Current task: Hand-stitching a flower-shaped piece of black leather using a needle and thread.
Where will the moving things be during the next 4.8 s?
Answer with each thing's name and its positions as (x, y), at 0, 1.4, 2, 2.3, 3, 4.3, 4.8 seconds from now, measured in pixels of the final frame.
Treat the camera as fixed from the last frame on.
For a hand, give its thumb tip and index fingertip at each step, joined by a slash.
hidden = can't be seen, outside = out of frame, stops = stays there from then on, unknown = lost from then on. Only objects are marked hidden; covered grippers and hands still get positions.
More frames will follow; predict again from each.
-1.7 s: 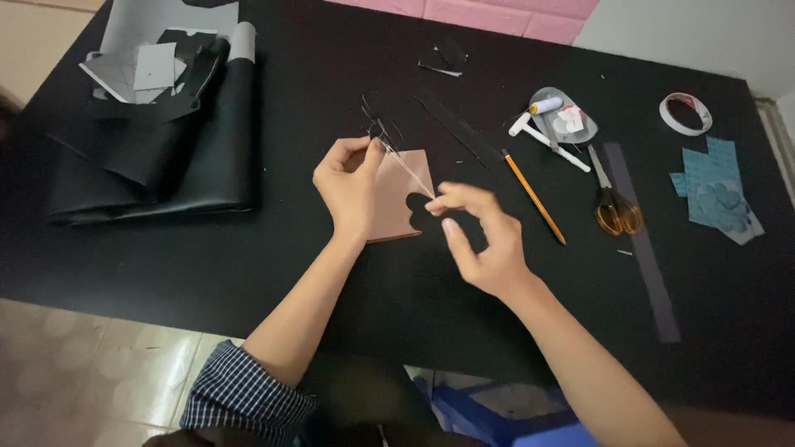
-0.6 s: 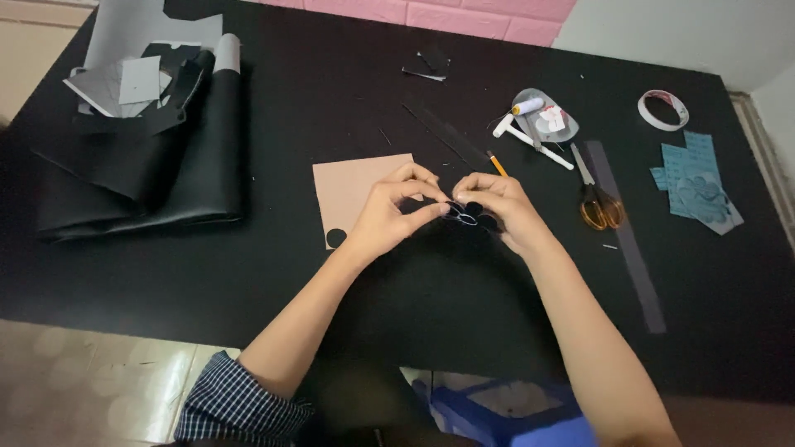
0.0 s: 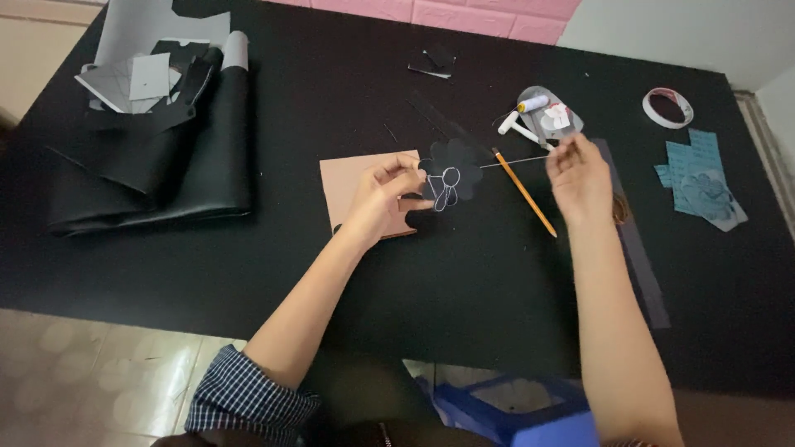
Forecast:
black leather flower: (451, 174) (459, 176) (464, 173) (458, 185) (465, 173) (438, 159) (436, 149)
needle with white thread: (534, 158) (464, 195) (461, 191) (458, 188) (458, 194) (533, 167) (540, 163)
left hand: (430, 172)/(428, 170) (441, 189)/(443, 170) (431, 185)/(435, 175) (428, 189)/(434, 187) (426, 199)/(433, 200) (417, 164)/(420, 164) (412, 161)/(418, 158)
right hand: (578, 135)/(575, 139) (465, 186)/(463, 184) (471, 181)/(465, 182) (466, 185)/(465, 188) (467, 177)/(464, 178) (615, 136)/(607, 137) (630, 143)/(634, 131)

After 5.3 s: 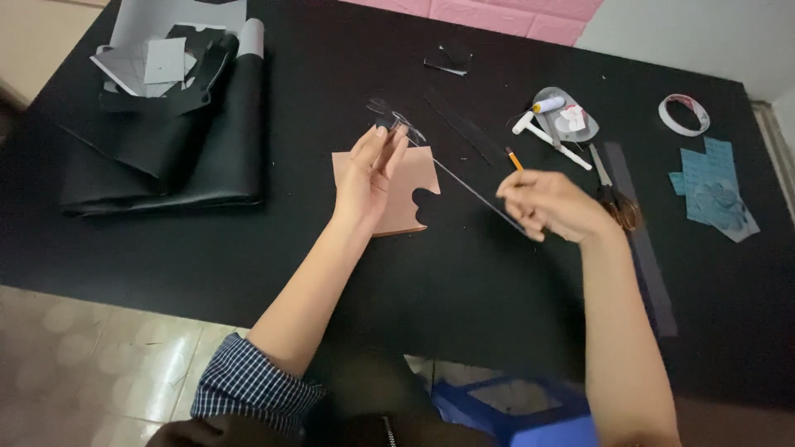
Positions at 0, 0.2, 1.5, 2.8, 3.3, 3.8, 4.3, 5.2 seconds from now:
black leather flower: (396, 119) (403, 122) (445, 158) (451, 169) (453, 174) (453, 165) (462, 167) (453, 168)
needle with white thread: (497, 209) (484, 223) (463, 176) (463, 184) (465, 188) (465, 186) (463, 191) (459, 185)
left hand: (386, 129)/(388, 122) (398, 140)/(397, 133) (454, 176)/(455, 172) (452, 184)/(454, 184) (454, 188)/(456, 188) (456, 183)/(457, 184) (456, 190)/(460, 191) (454, 186)/(451, 177)
right hand: (503, 192)/(499, 196) (495, 186)/(487, 182) (471, 180)/(466, 173) (473, 179)/(466, 183) (473, 180)/(467, 188) (469, 185)/(466, 184) (463, 190)/(469, 183) (462, 184)/(463, 182)

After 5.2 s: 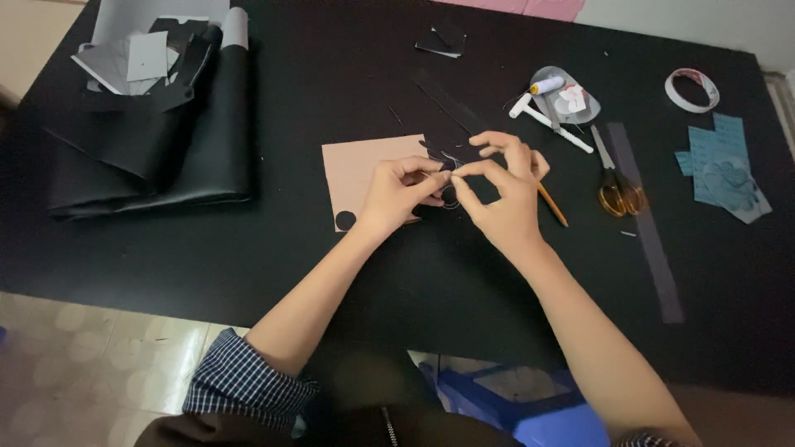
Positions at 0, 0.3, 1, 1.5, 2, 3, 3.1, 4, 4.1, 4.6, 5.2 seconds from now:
black leather flower: (447, 158) (406, 132) (378, 121) (439, 146) (445, 146) (447, 147) (447, 147) (462, 139) (465, 141) (450, 139) (451, 141)
needle with white thread: (452, 175) (482, 149) (512, 174) (459, 171) (455, 171) (452, 172) stops
left hand: (448, 176)/(445, 167) (413, 148)/(407, 143) (387, 132)/(384, 123) (438, 163)/(441, 154) (446, 164)/(447, 153) (446, 165)/(450, 156) (446, 165)/(449, 158) (447, 174)/(454, 160) (446, 175)/(455, 162) (441, 166)/(443, 152) (447, 173)/(451, 159)
right hand: (455, 174)/(456, 173) (537, 137)/(536, 147) (605, 109)/(609, 107) (463, 171)/(459, 167) (459, 175)/(452, 170) (456, 178)/(448, 167) (456, 178)/(450, 168) (455, 178)/(453, 175) (458, 176)/(457, 174) (451, 176)/(445, 174) (457, 177)/(445, 185)

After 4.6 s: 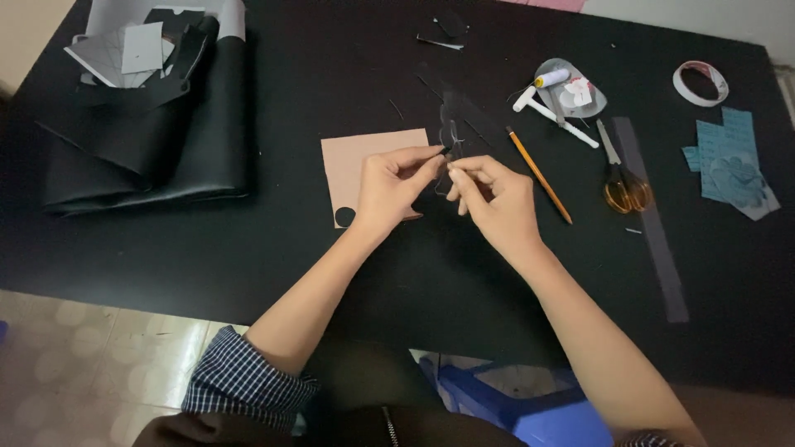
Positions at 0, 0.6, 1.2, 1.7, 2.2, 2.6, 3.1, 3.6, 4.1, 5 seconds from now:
black leather flower: (452, 134) (453, 137) (371, 109) (441, 134) (468, 140) (433, 125) (416, 120) (421, 123) (421, 124) (451, 142)
needle with white thread: (448, 166) (451, 171) (418, 158) (443, 175) (448, 182) (482, 140) (521, 125) (546, 139) (504, 181) (462, 163)
left hand: (443, 162)/(446, 148) (449, 169)/(453, 155) (377, 123)/(373, 113) (427, 146)/(429, 141) (451, 170)/(455, 164) (421, 140)/(423, 139) (413, 131)/(410, 131) (418, 133)/(416, 133) (425, 136)/(424, 133) (449, 155)/(453, 159)
right hand: (453, 173)/(448, 170) (459, 173)/(447, 181) (446, 190)/(431, 169) (450, 184)/(435, 174) (463, 166)/(453, 164) (499, 145)/(490, 150) (603, 113)/(600, 119) (659, 110)/(647, 109) (587, 108)/(576, 108) (470, 164)/(466, 161)

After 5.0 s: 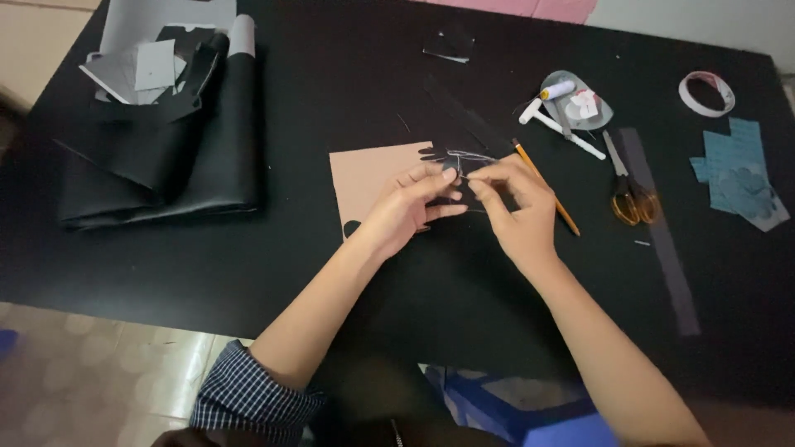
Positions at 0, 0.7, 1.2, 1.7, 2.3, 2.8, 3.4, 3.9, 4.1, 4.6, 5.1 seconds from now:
black leather flower: (456, 158) (458, 161) (460, 163) (459, 161) (471, 166) (474, 172) (468, 170) (450, 162) (446, 166) (432, 165) (369, 130)
needle with white thread: (467, 179) (467, 183) (471, 186) (468, 188) (471, 193) (471, 192) (472, 188) (473, 181) (464, 177) (478, 165) (496, 159)
left hand: (453, 171)/(458, 174) (458, 176)/(462, 178) (461, 184)/(466, 189) (461, 184)/(462, 187) (468, 193)/(471, 196) (463, 189)/(469, 194) (458, 186)/(465, 186) (456, 181)/(450, 177) (455, 184)/(450, 179) (434, 169)/(428, 165) (378, 142)/(375, 142)
right hand: (475, 180)/(470, 177) (472, 183)/(469, 181) (477, 182)/(474, 187) (472, 184)/(469, 189) (472, 187)/(467, 186) (468, 190)/(467, 185) (476, 180)/(473, 189) (480, 169)/(476, 173) (467, 178)/(468, 170) (491, 165)/(486, 170) (592, 128)/(584, 126)

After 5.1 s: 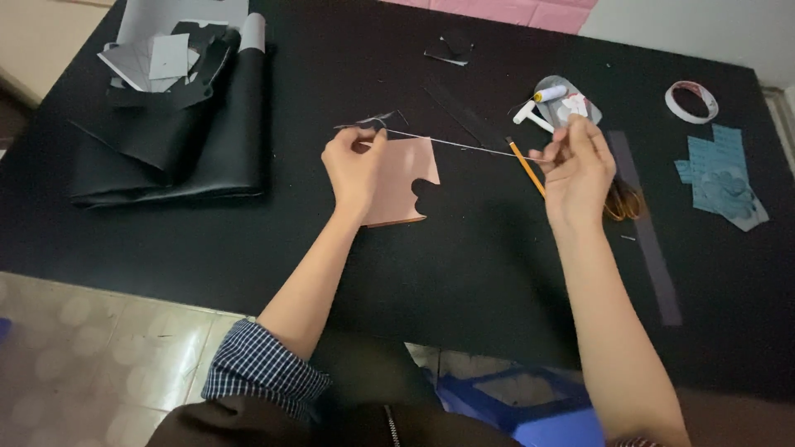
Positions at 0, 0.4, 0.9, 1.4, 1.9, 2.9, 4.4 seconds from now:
black leather flower: (371, 122) (379, 120) (434, 137) (449, 146) (448, 144) (446, 144) (388, 121)
needle with white thread: (491, 150) (518, 150) (459, 188) (459, 171) (458, 170) (460, 169) (433, 172)
left hand: (380, 133)/(376, 134) (389, 133)/(381, 128) (444, 156)/(442, 147) (454, 162)/(455, 157) (451, 163)/(454, 160) (447, 166)/(452, 158) (397, 131)/(397, 124)
right hand: (580, 122)/(573, 121) (617, 117)/(610, 111) (473, 162)/(464, 147) (468, 174)/(459, 168) (468, 173)/(457, 165) (465, 176)/(456, 164) (462, 177)/(450, 159)

